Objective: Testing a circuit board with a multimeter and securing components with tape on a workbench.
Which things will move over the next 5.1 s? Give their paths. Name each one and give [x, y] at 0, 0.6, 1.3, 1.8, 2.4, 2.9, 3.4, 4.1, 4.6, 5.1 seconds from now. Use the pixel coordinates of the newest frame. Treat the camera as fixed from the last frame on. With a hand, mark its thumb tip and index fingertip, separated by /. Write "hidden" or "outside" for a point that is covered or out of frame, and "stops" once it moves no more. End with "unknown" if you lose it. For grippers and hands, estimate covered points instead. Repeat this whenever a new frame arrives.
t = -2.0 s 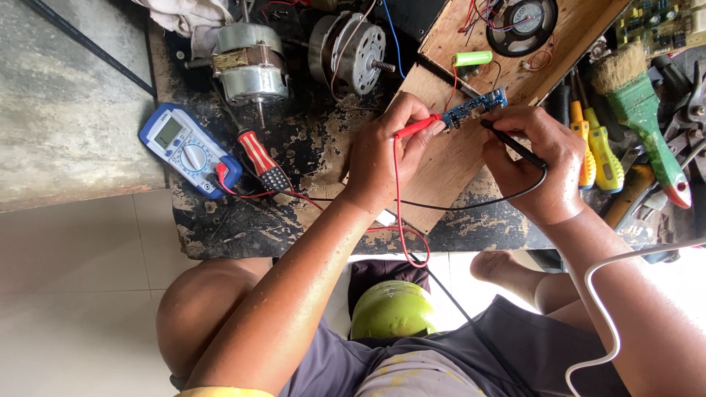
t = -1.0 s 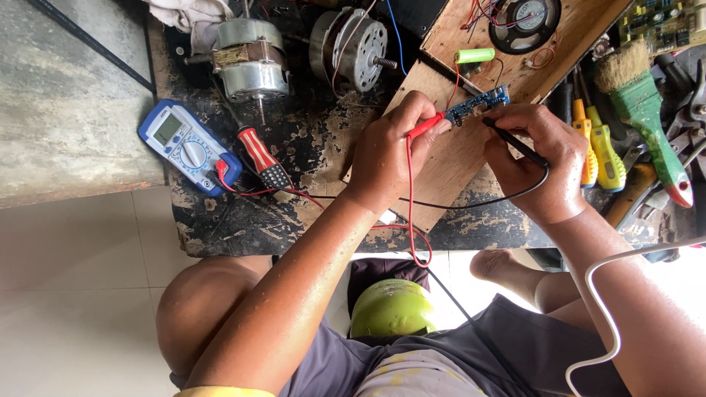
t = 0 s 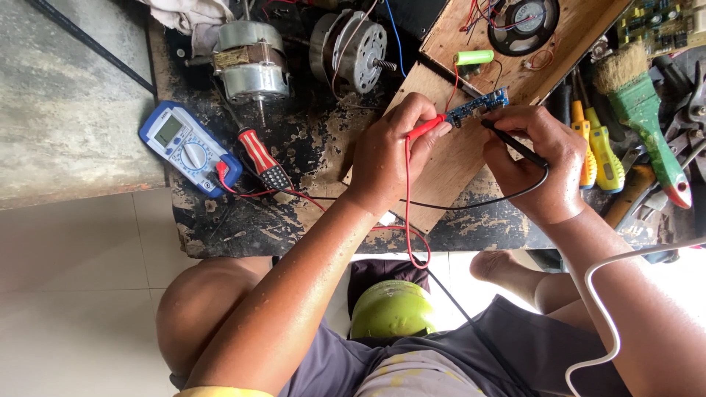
small blue circuit board: [477, 107] [467, 111] [453, 130] [450, 131] [472, 103] [469, 107] [464, 116] [455, 135] [437, 151] [437, 151]
green cylindrical battery: [473, 57] [473, 57] [473, 57] [473, 57] [473, 57] [473, 57] [473, 57] [473, 57] [479, 80] [462, 100]
red multimeter probe: [426, 127] [416, 118] [403, 117] [399, 115] [415, 140] [415, 139] [415, 143] [409, 139] [388, 121] [393, 68]
black multimeter probe: [515, 144] [511, 122] [511, 129] [509, 131] [522, 135] [518, 135] [507, 151] [525, 130] [496, 111] [488, 114]
left hand: [444, 123]/[430, 127] [442, 118]/[425, 118] [443, 115]/[426, 119] [429, 111]/[420, 115] [447, 134]/[447, 101] [447, 131]/[443, 110] [454, 134]/[452, 107] [429, 143]/[454, 121] [401, 126]/[418, 92] [415, 95]/[413, 81]
right hand: [493, 135]/[500, 130] [486, 128]/[489, 109] [482, 134]/[491, 121] [482, 138]/[488, 121] [497, 127]/[497, 118] [490, 128]/[494, 121] [481, 138]/[485, 136] [508, 115]/[504, 113] [483, 90]/[473, 70] [478, 106]/[461, 89]

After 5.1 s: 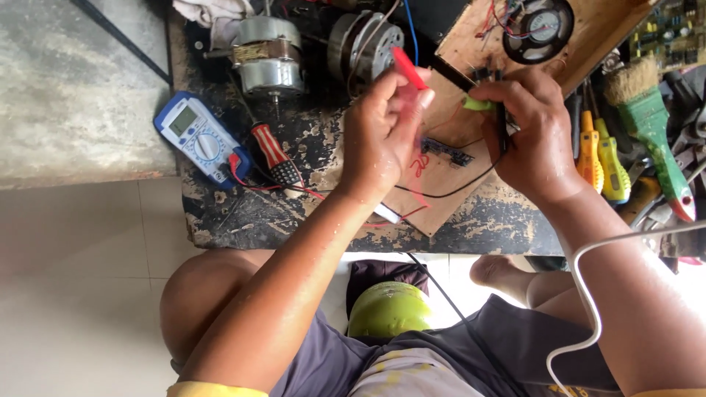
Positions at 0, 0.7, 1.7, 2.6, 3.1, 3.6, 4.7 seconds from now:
green cylindrical battery: [478, 104] [459, 114] [449, 106] [458, 119] [457, 121] [457, 123] [452, 124]
red multimeter probe: [409, 69] [398, 95] [387, 94] [402, 99] [379, 131] [365, 125] [365, 125]
black multimeter probe: [501, 119] [488, 119] [515, 112] [502, 130] [492, 134] [490, 134] [481, 131]
left hand: [431, 97]/[430, 83] [432, 100]/[432, 102] [417, 92]/[422, 101] [439, 103]/[434, 108] [389, 139]/[391, 119] [203, 137]/[203, 135] [168, 142]/[199, 129]
right hand: [491, 111]/[476, 93] [473, 116]/[462, 105] [496, 103]/[481, 91] [464, 128]/[472, 106] [464, 130]/[464, 114] [461, 128]/[462, 115] [455, 129]/[450, 111]

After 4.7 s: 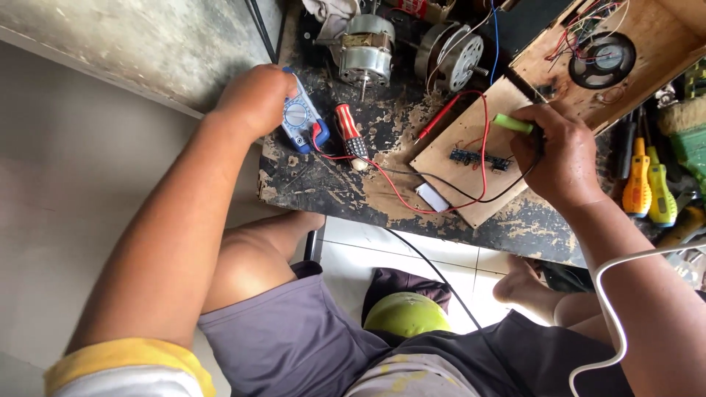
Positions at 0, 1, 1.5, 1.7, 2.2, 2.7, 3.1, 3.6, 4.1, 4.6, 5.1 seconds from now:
green cylindrical battery: [513, 124] [518, 128] [521, 140] [517, 135] [499, 131] [499, 129] [495, 135] [490, 127] [483, 103] stops
red multimeter probe: [439, 116] [436, 110] [435, 66] [373, 28] [461, 126] [462, 132] [463, 130] [463, 124] [454, 106] stops
black multimeter probe: [538, 135] [545, 139] [549, 151] [546, 148] [527, 135] [526, 134] [519, 141] [514, 135] [545, 128] stops
left hand: [264, 106]/[290, 102] [425, 126]/[421, 118] [417, 75]/[417, 72] [343, 20]/[353, 15] [471, 135]/[472, 131] [478, 139]/[473, 137] [489, 141]/[481, 133] [503, 140]/[482, 129] [490, 118]/[491, 115] stops
right hand: [514, 131]/[513, 114] [516, 133]/[517, 123] [521, 147]/[520, 133] [518, 143]/[518, 130] [502, 136]/[499, 126] [498, 132]/[498, 123] [492, 133]/[492, 126] [482, 134]/[484, 116] [524, 118]/[519, 109] [527, 122]/[524, 117] [524, 123]/[519, 119]

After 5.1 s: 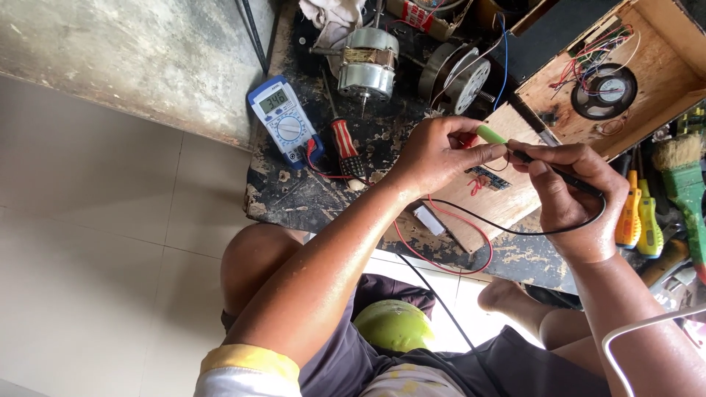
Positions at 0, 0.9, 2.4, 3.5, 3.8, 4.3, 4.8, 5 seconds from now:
small blue circuit board: [488, 178] [488, 178] [488, 178] [488, 178] [471, 172] [525, 158] [557, 145] [555, 143]
green cylindrical battery: [491, 136] [483, 136] [477, 134] [465, 123] [458, 122] [452, 143] [462, 127] [462, 127]
red multimeter probe: [468, 141] [461, 142] [455, 139] [444, 133] [437, 133] hidden hidden hidden
black multimeter probe: [557, 173] [549, 171] [549, 167] [509, 155] [511, 157] [575, 168] [575, 160] [573, 161]
left hand: [503, 150]/[498, 147] [497, 152]/[488, 148] [493, 148]/[487, 145] [481, 125]/[452, 138] [477, 120]/[448, 129] [461, 115]/[452, 158] [442, 156]/[420, 164] [450, 150]/[452, 131]
right hand: [536, 162]/[529, 156] [526, 160]/[518, 152] [518, 153]/[508, 144] [470, 185]/[483, 163] [490, 176]/[489, 169] [533, 169]/[535, 163] [538, 155]/[542, 143] [540, 154]/[543, 142]

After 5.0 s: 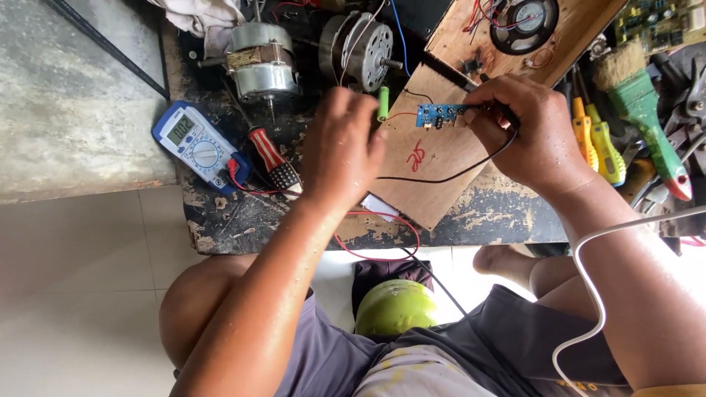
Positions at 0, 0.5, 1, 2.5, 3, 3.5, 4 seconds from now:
small blue circuit board: [441, 115] [431, 117] [412, 106] [430, 126] stops
black multimeter probe: [502, 111] [485, 108] [459, 113] [465, 114] [462, 113] [460, 119] [475, 121]
left hand: [377, 131]/[373, 110] [411, 122]/[411, 115] [402, 116]/[391, 120] [406, 136]/[413, 130] [410, 142]/[408, 126] [410, 145]/[413, 120] [405, 143]/[405, 117]
right hand: [467, 112]/[466, 98] [448, 118]/[443, 110] [423, 125]/[425, 116] [424, 135]/[432, 116] [428, 137]/[431, 118] [437, 142]/[434, 123] [453, 139]/[449, 116]

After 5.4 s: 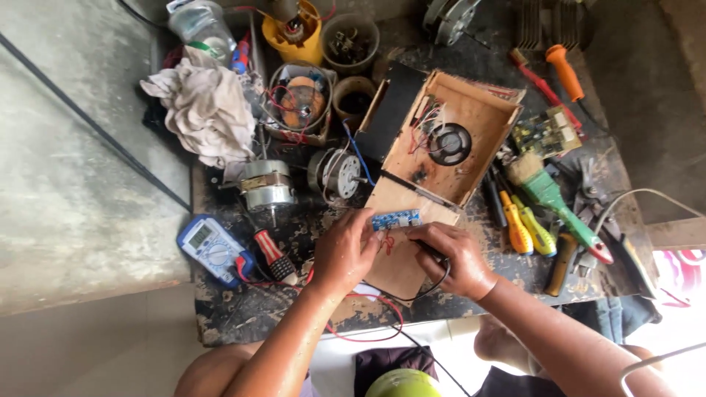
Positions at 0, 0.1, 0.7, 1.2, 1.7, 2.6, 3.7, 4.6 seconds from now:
black multimeter probe: [430, 250] [431, 249] [443, 217] [443, 205] stops
left hand: [377, 234]/[374, 210] [376, 234]/[375, 211] [376, 235]/[372, 209] [375, 233]/[372, 208] [373, 232]/[372, 212] [337, 270]/[334, 243] [327, 288]/[332, 275] [331, 299]/[330, 272]
right hand: [414, 247]/[406, 237] [416, 248]/[408, 237] [436, 205]/[434, 193] [453, 202]/[440, 182] [455, 199]/[436, 180] [498, 201]/[491, 168] outside/[652, 396] outside

